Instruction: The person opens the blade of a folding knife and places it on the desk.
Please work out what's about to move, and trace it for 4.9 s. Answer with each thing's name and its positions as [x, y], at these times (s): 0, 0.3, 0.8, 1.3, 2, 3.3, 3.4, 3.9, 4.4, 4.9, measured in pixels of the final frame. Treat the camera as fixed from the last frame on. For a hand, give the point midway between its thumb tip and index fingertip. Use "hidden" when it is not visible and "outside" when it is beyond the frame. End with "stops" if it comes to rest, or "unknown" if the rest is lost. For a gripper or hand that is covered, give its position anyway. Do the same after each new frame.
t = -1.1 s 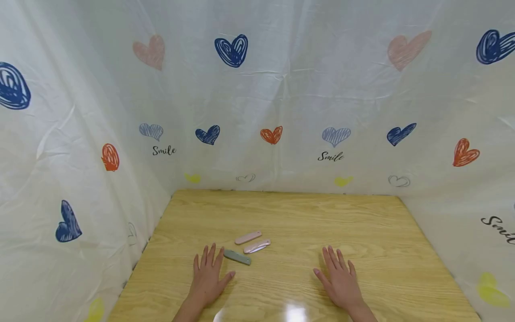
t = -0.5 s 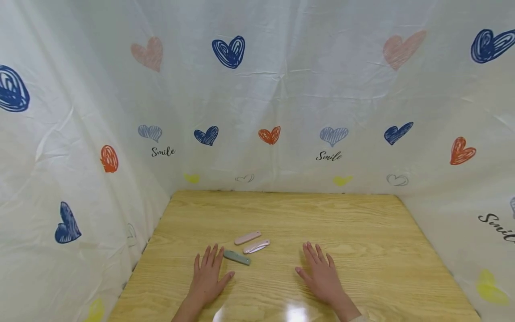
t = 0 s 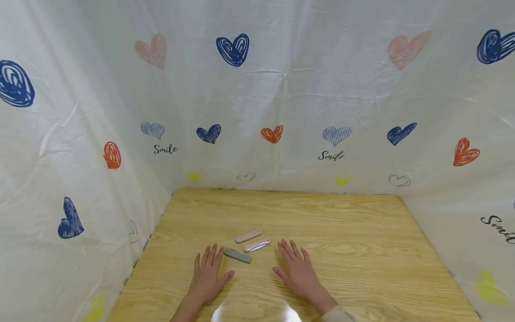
green folding knife: [237, 256] [237, 256] [237, 256] [240, 256] [252, 261] [272, 277] [274, 277] [275, 276] [274, 270] [272, 272]
left hand: [224, 262] [225, 262] [230, 263] [232, 267] [242, 271] [264, 282] [264, 282] [263, 281] [266, 273] [264, 275]
right hand: [274, 258] [268, 258] [257, 264] [248, 272] [260, 269] [281, 283] [280, 282] [277, 281] [278, 273] [275, 275]

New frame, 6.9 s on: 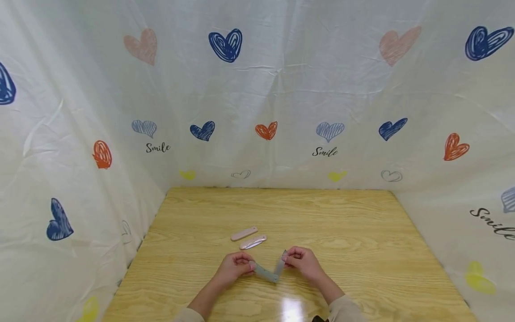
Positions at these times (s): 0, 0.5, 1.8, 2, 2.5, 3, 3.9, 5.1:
green folding knife: [267, 275] [265, 253] [266, 258] stops
left hand: [251, 267] [245, 255] [248, 259] [248, 260] [244, 258] [231, 245] [237, 247] [244, 240]
right hand: [282, 261] [291, 257] [291, 263] [291, 263] [291, 264] [276, 240] [262, 241] [270, 234]

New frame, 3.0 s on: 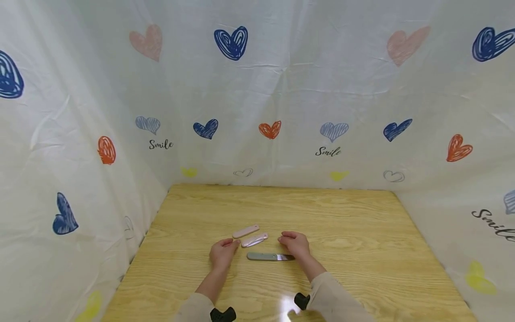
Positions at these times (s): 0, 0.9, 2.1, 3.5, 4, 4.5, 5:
pink folding knife: [255, 241] [256, 240] [261, 237] [272, 240] [274, 241] [274, 243] [273, 246]
left hand: [233, 243] [238, 245] [245, 239] [257, 240] [261, 244] stops
right hand: [278, 239] [263, 240] [272, 234] [271, 242] [268, 244] [268, 247] [268, 248]

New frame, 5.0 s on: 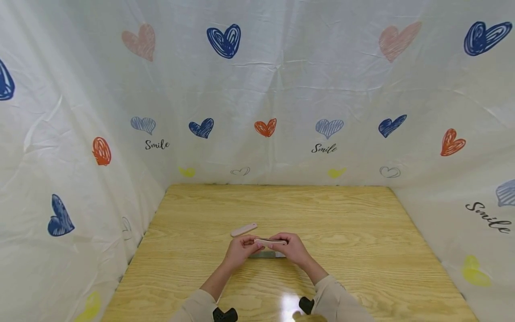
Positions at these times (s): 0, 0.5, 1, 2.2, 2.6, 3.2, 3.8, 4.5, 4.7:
pink folding knife: [270, 243] [269, 249] [269, 246] [267, 247] [264, 238] [264, 233] [265, 238] stops
left hand: [259, 244] [263, 249] [263, 247] [253, 244] [246, 238] [248, 236] [247, 238] [246, 241] [246, 243]
right hand: [266, 245] [264, 246] [267, 241] [280, 231] [286, 231] [292, 233] [295, 237] [295, 241] [294, 242]

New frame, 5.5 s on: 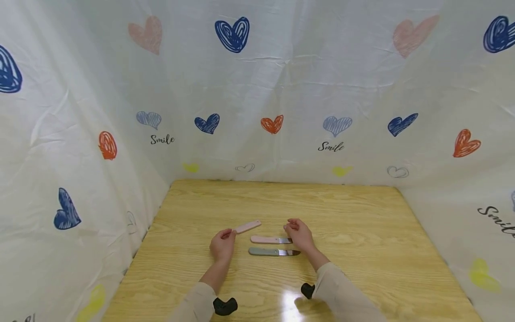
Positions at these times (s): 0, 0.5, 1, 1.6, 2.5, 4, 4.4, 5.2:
pink folding knife: [248, 226] [248, 227] [249, 226] [250, 230] [257, 228] [273, 244] [274, 251] [266, 234]
left hand: [230, 233] [229, 231] [231, 232] [233, 232] [242, 229] [259, 237] [261, 242] [248, 230]
right hand: [284, 226] [263, 226] [257, 226] [259, 227] [265, 227] [270, 229] [270, 237] [289, 225]

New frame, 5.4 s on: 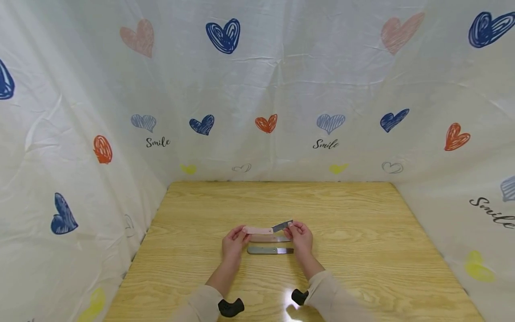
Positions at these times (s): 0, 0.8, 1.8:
right hand: [287, 225] [298, 224] [296, 228]

